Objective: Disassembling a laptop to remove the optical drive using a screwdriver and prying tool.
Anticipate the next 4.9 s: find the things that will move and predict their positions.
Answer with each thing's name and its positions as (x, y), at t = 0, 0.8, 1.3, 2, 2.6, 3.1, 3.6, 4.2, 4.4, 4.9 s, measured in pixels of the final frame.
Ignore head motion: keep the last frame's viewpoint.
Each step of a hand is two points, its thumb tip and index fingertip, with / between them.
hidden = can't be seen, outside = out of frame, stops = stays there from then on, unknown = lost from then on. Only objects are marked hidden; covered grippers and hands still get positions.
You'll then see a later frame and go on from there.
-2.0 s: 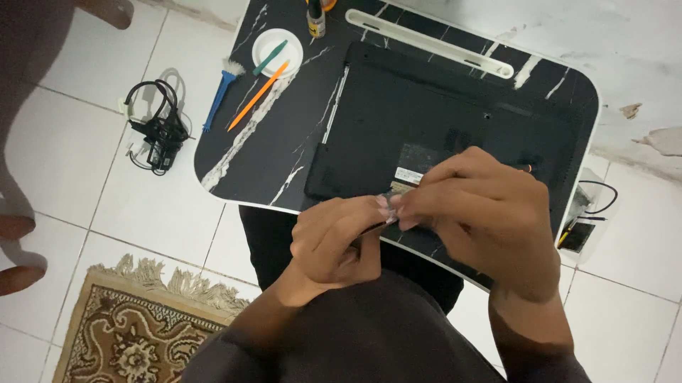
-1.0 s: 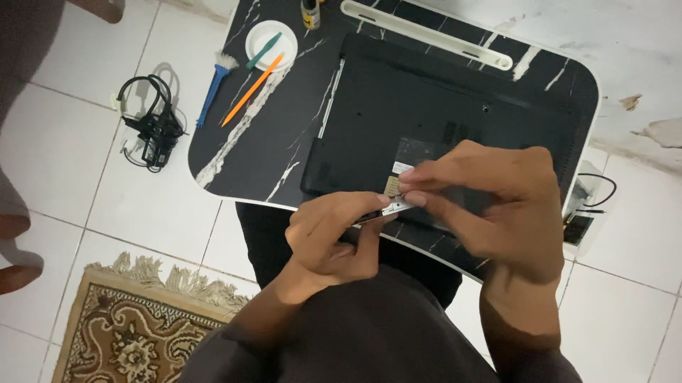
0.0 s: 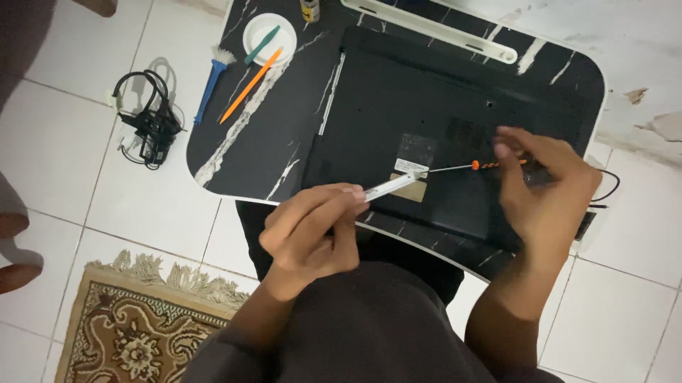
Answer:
silver optical drive: (373, 193) (342, 161) (349, 161) (355, 160) (355, 161) (355, 163) (353, 165) (344, 161) (344, 162) (337, 162)
orange and black screwdriver: (490, 165) (491, 164) (510, 185) (488, 190) (488, 230) (494, 238) (484, 241) (478, 236) (480, 231) (479, 227)
left hand: (352, 190)/(357, 198) (334, 184)/(342, 183) (359, 182)/(367, 184) (364, 182)/(367, 181) (364, 183)/(370, 183) (367, 186)/(370, 186) (374, 186)/(375, 184) (366, 182)/(368, 176) stops
right hand: (505, 145)/(499, 132) (512, 167)/(516, 150) (547, 183)/(548, 175) (533, 190)/(539, 183) (550, 245)/(576, 257) (526, 286)/(566, 223) (530, 291)/(532, 245) (504, 287)/(518, 226) (534, 231)/(508, 256) (493, 244)/(513, 247)

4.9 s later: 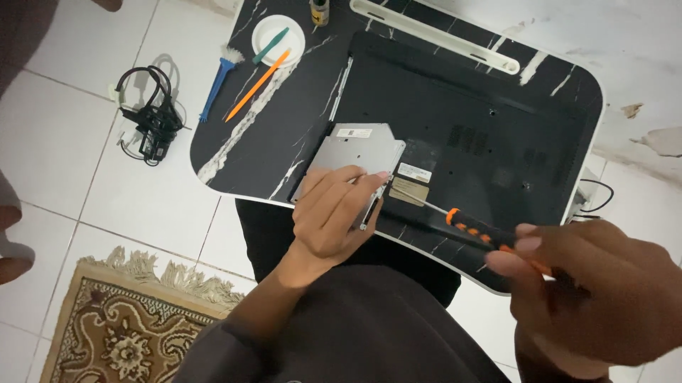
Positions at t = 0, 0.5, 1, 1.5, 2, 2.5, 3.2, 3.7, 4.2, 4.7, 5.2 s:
silver optical drive: (350, 163) (339, 161) (340, 162) (336, 163) (336, 161) (347, 155) (351, 133) (370, 95) (281, 79) (318, 75) (386, 134)
orange and black screwdriver: (486, 232) (476, 218) (474, 209) (478, 211) (483, 214) (501, 194) (423, 172) (453, 149) (522, 144) (480, 150) (459, 135)
small metal bracket: (388, 180) hidden hidden hidden hidden hidden hidden (430, 108) (337, 92) (374, 98) (409, 103)
left hand: (375, 179)/(381, 176) (365, 179)/(373, 173) (363, 180)/(371, 173) (364, 176)/(375, 177) (368, 181)/(375, 175) (347, 186)/(365, 176) (313, 125)/(361, 132) (313, 97)/(258, 52) (224, 76)/(228, 63) (249, 78)/(248, 57) (320, 148)/(329, 146)
right hand: (501, 248)/(520, 252) (488, 217)/(512, 224) (483, 210)/(509, 230) (476, 207)/(513, 212) (473, 214)/(508, 216) (579, 204)/(545, 187) (375, 168)/(383, 132) (406, 134)/(402, 132) (483, 121)/(472, 112) (451, 133)/(439, 112) (406, 124)/(409, 111)

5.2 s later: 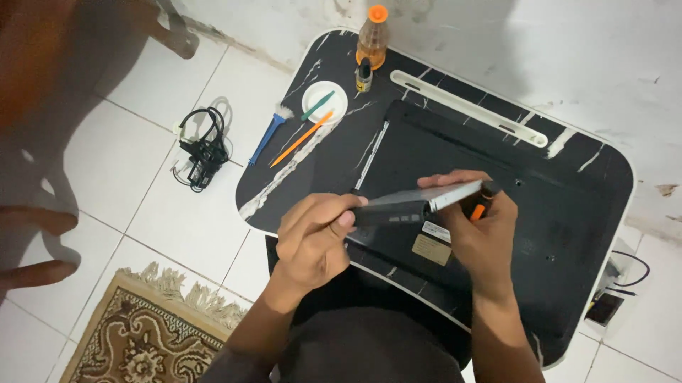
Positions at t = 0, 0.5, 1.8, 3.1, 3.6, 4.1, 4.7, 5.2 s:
silver optical drive: (410, 204) (395, 169) (328, 139) (352, 149) (369, 147) stops
orange and black screwdriver: (478, 211) (486, 267) (616, 265) (605, 259) stops
small metal bracket: (434, 177) (478, 194) (368, 159) hidden hidden hidden hidden hidden
left hand: (351, 213)/(360, 213) (313, 153)/(312, 134) (288, 131)/(287, 111) (335, 147)/(328, 124) (377, 168)/(355, 141) (382, 172)/(361, 143) (358, 159)/(360, 150) (347, 156)/(348, 142)
right hand: (430, 194)/(433, 183) (441, 209)/(440, 218) (595, 239)/(600, 237) (582, 233)/(599, 234) (581, 234)/(603, 232) (581, 233)/(601, 233) (582, 233)/(604, 234) (581, 234)/(597, 236)

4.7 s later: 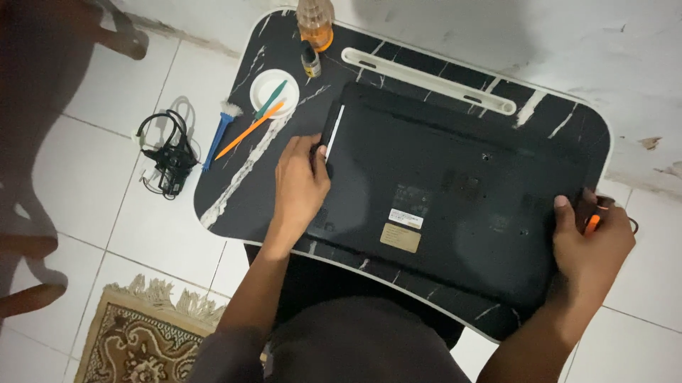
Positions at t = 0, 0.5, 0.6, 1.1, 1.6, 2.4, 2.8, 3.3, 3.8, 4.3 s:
silver optical drive: (331, 136) (328, 136) (321, 143) (295, 137) (237, 130) (349, 185) (346, 190) (346, 186) (346, 183) (343, 178)
orange and black screwdriver: (591, 226) (592, 225) (591, 226) (591, 223) (593, 223) (466, 227) (568, 208) (539, 204) (530, 198) (523, 190)
small metal bracket: hidden hidden hidden hidden (290, 133) (413, 189) (396, 195) (400, 191) (401, 188) (402, 181)
left hand: (320, 150)/(322, 140) (308, 148)/(309, 133) (299, 148)/(298, 131) (250, 151)/(248, 115) (184, 138)/(194, 114) (320, 194)/(307, 148) (323, 200)/(316, 158) (327, 196)/(315, 156) (327, 194)/(313, 158) (326, 193)/(303, 154)
right hand: (563, 201)/(587, 199) (563, 202)/(580, 202) (563, 202)/(584, 200) (564, 202)/(585, 194) (578, 201)/(598, 193) (419, 193)/(422, 188) (647, 226)/(574, 205) (624, 217)/(566, 202) (605, 209)/(558, 196) (584, 187)/(549, 179)

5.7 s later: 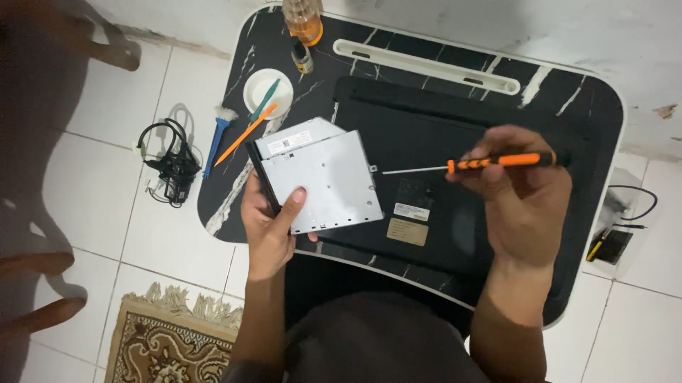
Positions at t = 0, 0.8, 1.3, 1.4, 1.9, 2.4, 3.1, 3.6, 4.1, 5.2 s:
silver optical drive: (317, 177) (329, 181) (332, 183) (333, 184) (331, 187) (332, 186) (328, 193) (329, 204) (333, 199) (335, 198)
orange and black screwdriver: (477, 164) (487, 164) (489, 166) (489, 165) (486, 168) (484, 157) (496, 150) (477, 152) (475, 156) (491, 180)
small metal bracket: (373, 169) (388, 174) (391, 178) (392, 179) (390, 181) (390, 178) (399, 173) (392, 189) (392, 190) (388, 206)
left hand: (301, 191)/(281, 158) (312, 188)/(298, 172) (319, 192)/(303, 173) (319, 192)/(303, 174) (312, 192)/(300, 176) (314, 191)/(302, 177) (309, 197)/(302, 181) (318, 208)/(287, 169) (319, 203)/(288, 173) (393, 209)/(386, 198)
right hand: (492, 166)/(490, 141) (421, 173)/(413, 163) (393, 184)/(399, 173) (392, 184)/(400, 171) (387, 187)/(403, 176) (391, 183)/(410, 172) (403, 179)/(423, 174) (396, 192)/(416, 187) (397, 194)/(415, 187) (409, 195)/(425, 189)

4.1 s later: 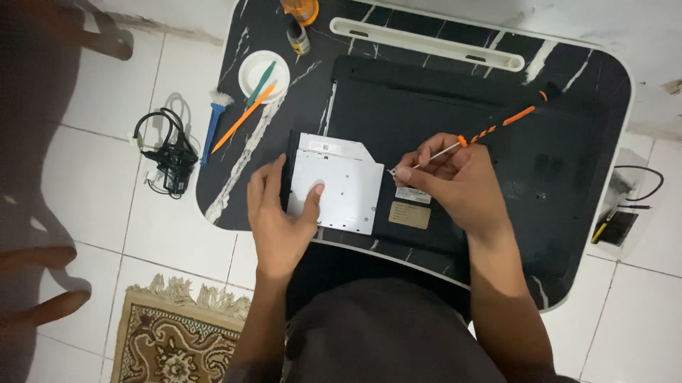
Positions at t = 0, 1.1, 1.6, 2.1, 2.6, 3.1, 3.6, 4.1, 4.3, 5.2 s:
silver optical drive: (332, 183) (334, 181) (334, 181) (334, 181) (334, 181) (334, 181) (342, 191) (341, 200) (331, 202) (334, 210)
orange and black screwdriver: (477, 134) (495, 160) (414, 135) (404, 144) stops
small metal bracket: (392, 171) (388, 187) (367, 193) (374, 197) (383, 211) (390, 206) (382, 200) (384, 201) (390, 203) (372, 218)
left hand: (318, 187)/(285, 158) (393, 190)/(386, 179) (366, 199)/(371, 192) (372, 204)/(380, 188) (375, 215)/(384, 188) (352, 263)/(371, 167) (349, 237)/(364, 150) (346, 248)/(362, 159) (343, 249)/(352, 164) (353, 253)/(363, 177)
right hand: (397, 175)/(416, 168) (409, 177)/(426, 170) (421, 191)/(420, 168) (444, 179)/(440, 174) (389, 212)/(387, 209) (393, 212)/(393, 203) (389, 202)/(384, 194) (391, 203)/(386, 196) (397, 205)/(394, 196) (375, 219)/(372, 211)

